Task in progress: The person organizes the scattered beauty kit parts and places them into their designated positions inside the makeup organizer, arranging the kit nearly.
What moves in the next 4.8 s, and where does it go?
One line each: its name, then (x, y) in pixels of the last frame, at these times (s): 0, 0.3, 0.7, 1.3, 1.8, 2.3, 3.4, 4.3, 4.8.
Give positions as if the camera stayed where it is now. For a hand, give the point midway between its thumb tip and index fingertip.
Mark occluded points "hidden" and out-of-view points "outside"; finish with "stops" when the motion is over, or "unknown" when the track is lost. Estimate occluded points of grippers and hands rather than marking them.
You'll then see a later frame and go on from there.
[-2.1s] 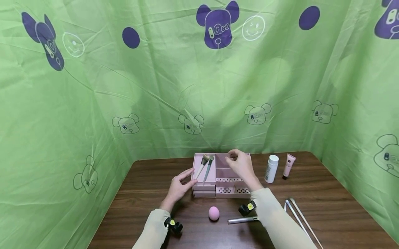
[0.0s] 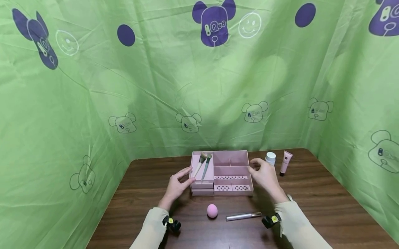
right hand: (249, 166) (253, 168) (257, 170) (270, 171) (282, 177) (289, 184) (292, 194) (293, 200) (294, 199)

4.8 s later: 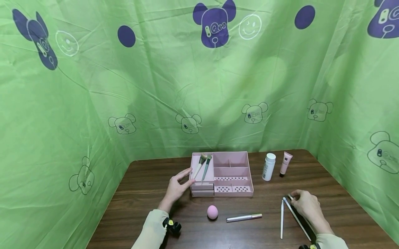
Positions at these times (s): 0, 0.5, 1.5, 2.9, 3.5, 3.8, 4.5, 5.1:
thin cream makeup brush: (303, 218) (299, 210) (273, 190) (248, 177) (241, 172) (238, 171) (230, 168) (223, 167)
right hand: (294, 200) (290, 193) (264, 174) (239, 159) (232, 155) (229, 154) (222, 150) (216, 149)

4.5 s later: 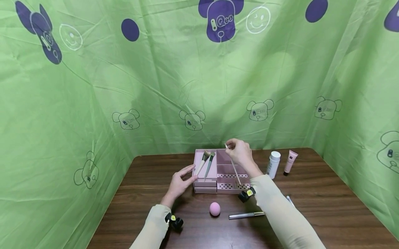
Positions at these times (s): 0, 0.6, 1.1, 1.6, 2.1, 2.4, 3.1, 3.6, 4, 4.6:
thin cream makeup brush: (234, 165) (226, 165) (218, 164) (216, 164) stops
right hand: (226, 147) (220, 146) (215, 147) (214, 149) (214, 150) (215, 150) (218, 150) (222, 150) (226, 150) (229, 149)

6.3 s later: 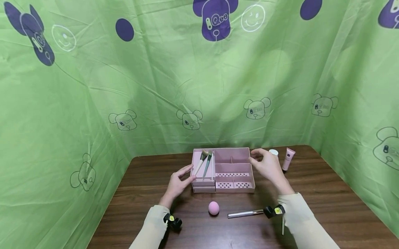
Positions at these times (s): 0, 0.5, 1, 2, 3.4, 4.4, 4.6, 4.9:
right hand: (251, 156) (258, 160) (264, 164) (276, 172) (288, 186) (289, 194) stops

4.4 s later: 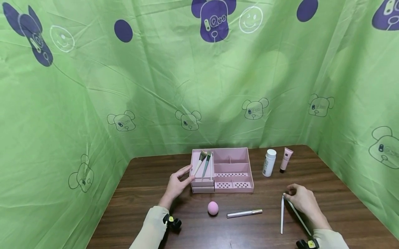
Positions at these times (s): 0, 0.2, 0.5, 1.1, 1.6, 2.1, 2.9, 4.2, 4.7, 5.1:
thin white makeup brush with bluish tip: (297, 214) (297, 214) (297, 214) (297, 214) (295, 210) (288, 203) (273, 191) (248, 173) (242, 168) (237, 166)
right hand: (287, 194) (287, 195) (287, 196) (288, 199) (287, 195) (280, 188) (266, 175) (242, 158) (235, 154) (230, 151)

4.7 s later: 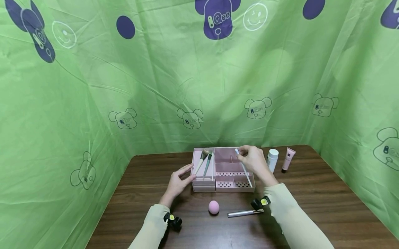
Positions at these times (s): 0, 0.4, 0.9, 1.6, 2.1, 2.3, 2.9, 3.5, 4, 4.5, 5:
thin white makeup brush with bluish tip: (244, 168) (239, 166) (232, 163) (223, 159) (217, 158) (215, 158) (210, 161) (211, 164) stops
right hand: (237, 153) (232, 151) (225, 148) (217, 145) (211, 145) (210, 145) (206, 147) (207, 148) (211, 148) (220, 148) (231, 150)

